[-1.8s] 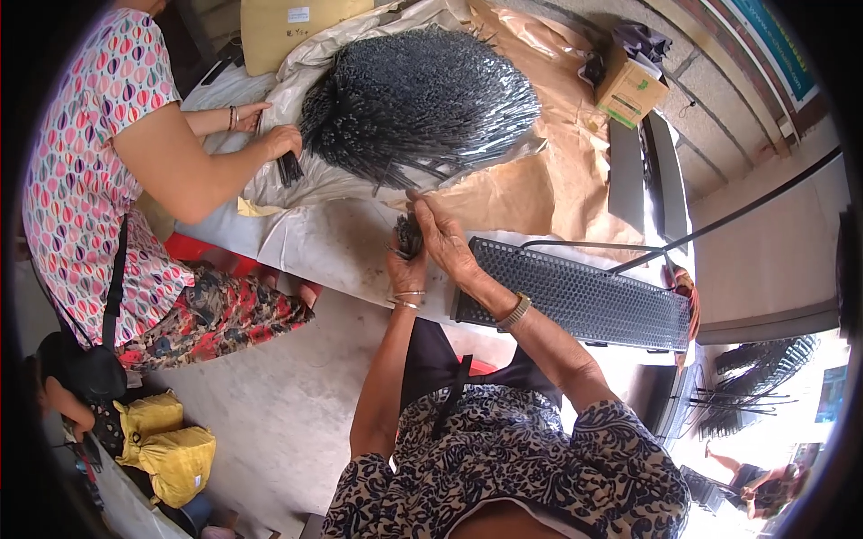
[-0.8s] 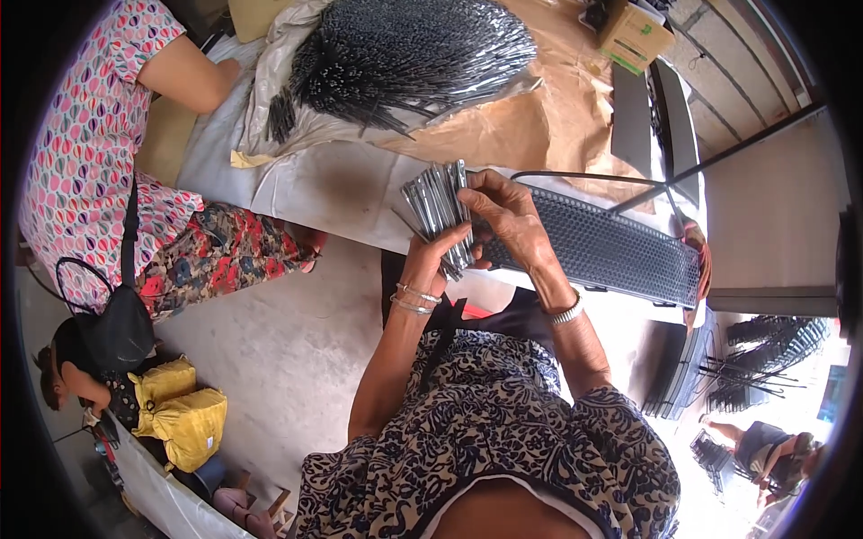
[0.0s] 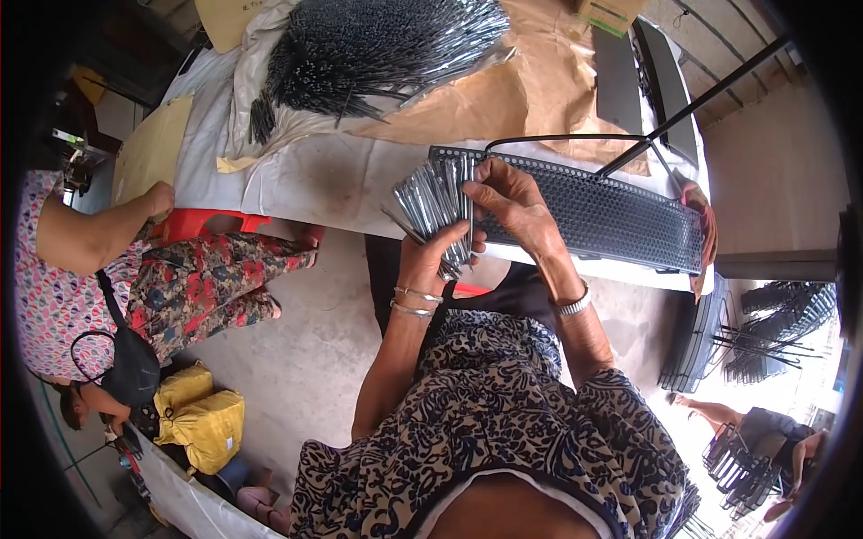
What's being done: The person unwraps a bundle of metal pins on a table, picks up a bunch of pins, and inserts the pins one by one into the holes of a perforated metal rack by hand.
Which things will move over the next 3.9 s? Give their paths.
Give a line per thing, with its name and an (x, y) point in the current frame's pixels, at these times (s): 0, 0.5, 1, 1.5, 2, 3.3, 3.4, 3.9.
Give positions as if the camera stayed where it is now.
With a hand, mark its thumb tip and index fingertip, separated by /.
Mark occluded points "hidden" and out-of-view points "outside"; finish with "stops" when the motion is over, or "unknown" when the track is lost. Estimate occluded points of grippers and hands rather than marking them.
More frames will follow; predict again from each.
bunch of metal pins: (438, 209) (437, 223) (421, 227) (426, 216) (429, 214) (425, 228) stops
thin metal pin: (471, 199) (475, 219) (477, 142) (465, 133) (455, 143) (464, 146) (464, 146) hidden
left hand: (465, 224)/(469, 215) (464, 235)/(465, 227) (441, 229)/(445, 232) (446, 220)/(448, 222) (451, 217)/(455, 220) (448, 231)/(450, 232) (451, 229)/(451, 230) (446, 224)/(446, 225)
right hand: (467, 186)/(474, 187) (474, 190)/(482, 197) (483, 131)/(495, 124) (474, 119)/(485, 113) (459, 132)/(464, 125) (464, 135)/(471, 129) (462, 133)/(468, 128) (466, 141)/(469, 137)

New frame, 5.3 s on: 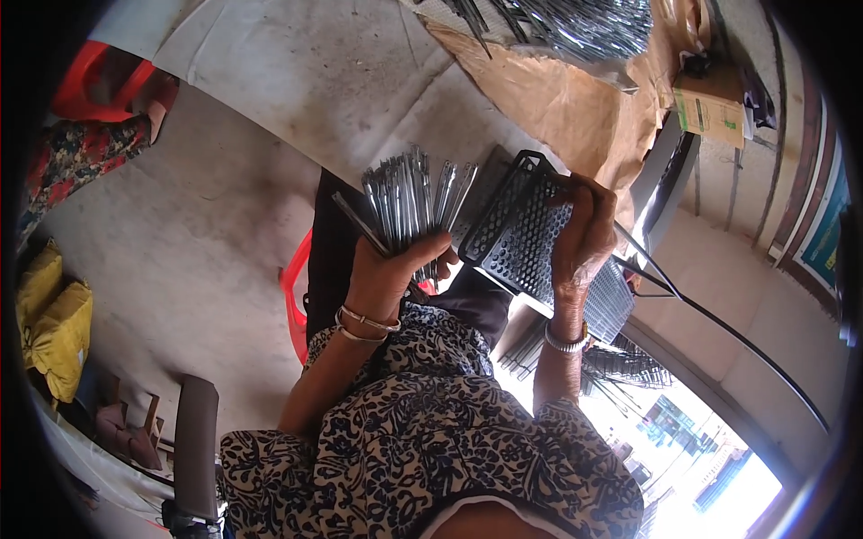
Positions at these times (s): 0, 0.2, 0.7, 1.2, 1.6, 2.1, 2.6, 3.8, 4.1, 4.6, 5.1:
bunch of metal pins: (411, 210) (419, 208) (453, 238) (468, 283) (496, 294) (501, 298) (509, 360) (563, 332) (562, 348) (546, 367) (550, 363)
black perforated metal rack: (546, 249) (546, 250) (565, 257) stops
left hand: (441, 238)/(445, 238) (447, 239)/(451, 240) (486, 272)/(482, 264) (494, 313)/(495, 297) (511, 323)/(510, 317) (506, 328)/(500, 321) (523, 380)/(513, 362) (515, 333)/(523, 313) (548, 385)/(550, 338) (551, 376)/(547, 355) (551, 373)/(548, 352)
right hand: (588, 191)/(577, 178) (582, 192)/(584, 172) (544, 239)/(539, 214) (555, 289)/(542, 276) (559, 298)/(547, 298) (568, 309)/(599, 274) (531, 328)/(530, 339) (532, 362)/(531, 354) (525, 383)/(519, 367) (510, 397)/(504, 382) (515, 401)/(505, 381)

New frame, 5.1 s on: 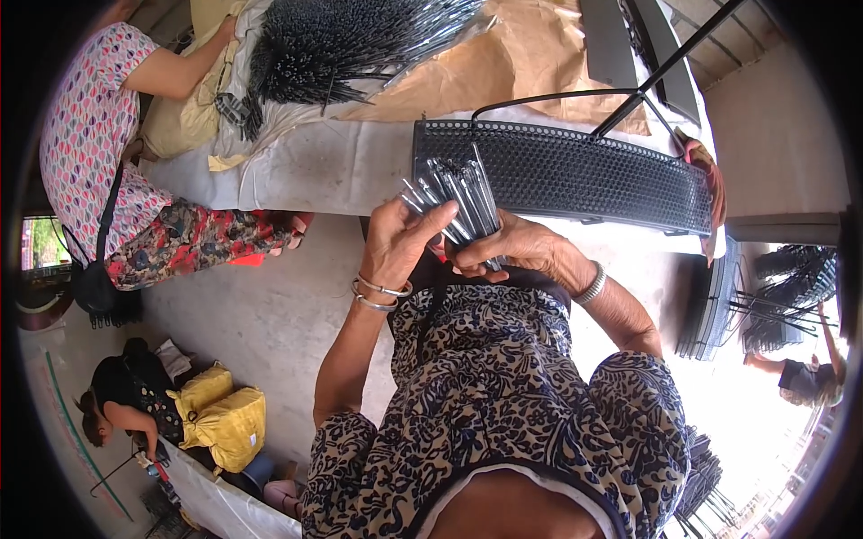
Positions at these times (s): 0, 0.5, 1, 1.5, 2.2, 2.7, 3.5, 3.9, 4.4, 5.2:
bunch of metal pins: (462, 205) (456, 201) (456, 199) (450, 212) (456, 254) (456, 255) (415, 207) (412, 210) (424, 216) (418, 216)
thin metal pin: hidden hidden hidden hidden hidden hidden (456, 195) (455, 142) (429, 110) (418, 117)
left hand: (450, 206)/(448, 196) (439, 202)/(443, 192) (439, 207)/(437, 178) (366, 180)/(439, 199) (455, 271)/(494, 247) (477, 263)/(491, 248) (447, 223)/(450, 220) (444, 221)/(445, 214) (449, 226)/(453, 227) (447, 226)/(451, 229)
right hand: (460, 261)/(455, 253) (453, 258)/(442, 253) (450, 255)/(436, 250) (479, 200)/(459, 175) (473, 220)/(451, 216) (464, 214)/(442, 216) (452, 180)/(463, 185) (465, 119)/(475, 111) (441, 94)/(446, 83) (430, 112)/(430, 101)

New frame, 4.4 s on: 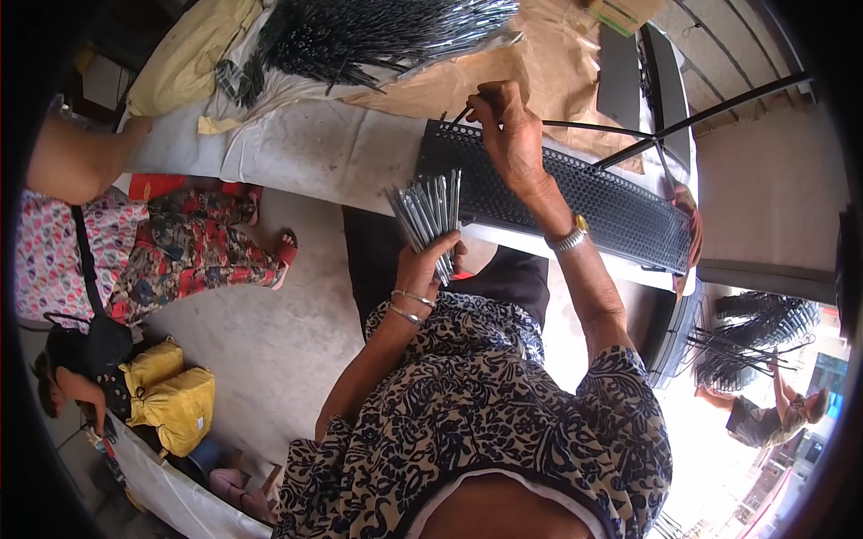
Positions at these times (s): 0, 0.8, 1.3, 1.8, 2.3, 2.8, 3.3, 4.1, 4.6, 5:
few thin metal pins: hidden hidden hidden hidden (470, 203) (482, 121) (476, 116) (475, 114) (462, 120) (459, 122)
right hand: (476, 102)/(486, 94) (463, 118)/(464, 106) (469, 179)/(465, 177) (465, 175)/(462, 176) (479, 181)/(476, 177) (505, 107)/(509, 103) (504, 104)/(508, 98) (503, 102)/(506, 94) (473, 118)/(471, 110) (475, 151)/(472, 143)

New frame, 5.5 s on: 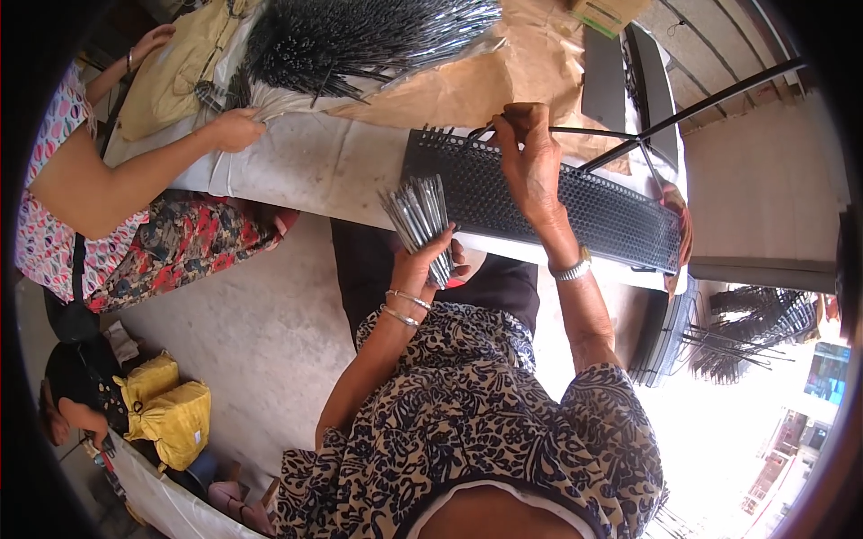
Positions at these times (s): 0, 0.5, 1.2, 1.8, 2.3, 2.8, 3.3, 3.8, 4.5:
bunch of metal pins: (421, 222) (414, 221) (418, 219) (421, 223) (444, 239) (433, 239) (422, 232) stops
thin metal pin: (481, 133) (455, 129) hidden hidden hidden hidden hidden hidden hidden
few thin metal pins: hidden hidden hidden hidden (479, 231) (484, 230) (489, 137) (483, 135) (472, 137)
left hand: (445, 230)/(452, 229) (441, 231)/(447, 227) (443, 231)/(449, 229) (437, 228)/(443, 224) (467, 260)/(468, 257) (462, 251)/(463, 247) (447, 237)/(454, 239) stops
right hand: (495, 124)/(508, 114) (464, 128)/(468, 122) (448, 189)/(450, 189) (455, 269)/(455, 245) (491, 203)/(480, 209) (502, 195)/(496, 196) (512, 126)/(511, 122) (510, 122)/(511, 117) (479, 134)/(478, 123)

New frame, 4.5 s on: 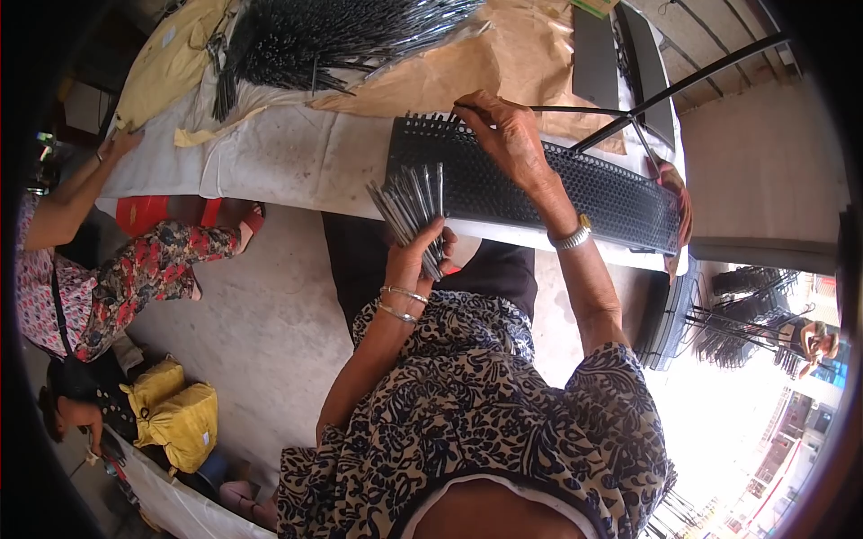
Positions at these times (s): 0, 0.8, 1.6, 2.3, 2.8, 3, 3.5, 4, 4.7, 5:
bunch of metal pins: (413, 212) (424, 207) (415, 220) (414, 217) (421, 202) (404, 177) (324, 114) (311, 114) (291, 92) (291, 110)
few thin metal pins: hidden (457, 192) (498, 127) (478, 108) (465, 108) (442, 92) hidden hidden hidden hidden
left hand: (439, 219)/(441, 223) (450, 220)/(451, 219) (444, 224)/(444, 227) (439, 224)/(449, 222) (447, 211)/(451, 211) (430, 183)/(434, 193) (356, 102)/(367, 113) (337, 98)/(349, 106) (316, 73)/(332, 76) (316, 96)/(324, 99)
right hand: (463, 114)/(462, 103) (464, 174)/(457, 171) (525, 116)/(528, 107) (502, 99)/(506, 92) (484, 98)/(477, 84) (463, 94)/(455, 79) (362, 215)/(335, 180) (351, 210)/(326, 186) (349, 191)/(343, 180) (355, 251)/(345, 247)

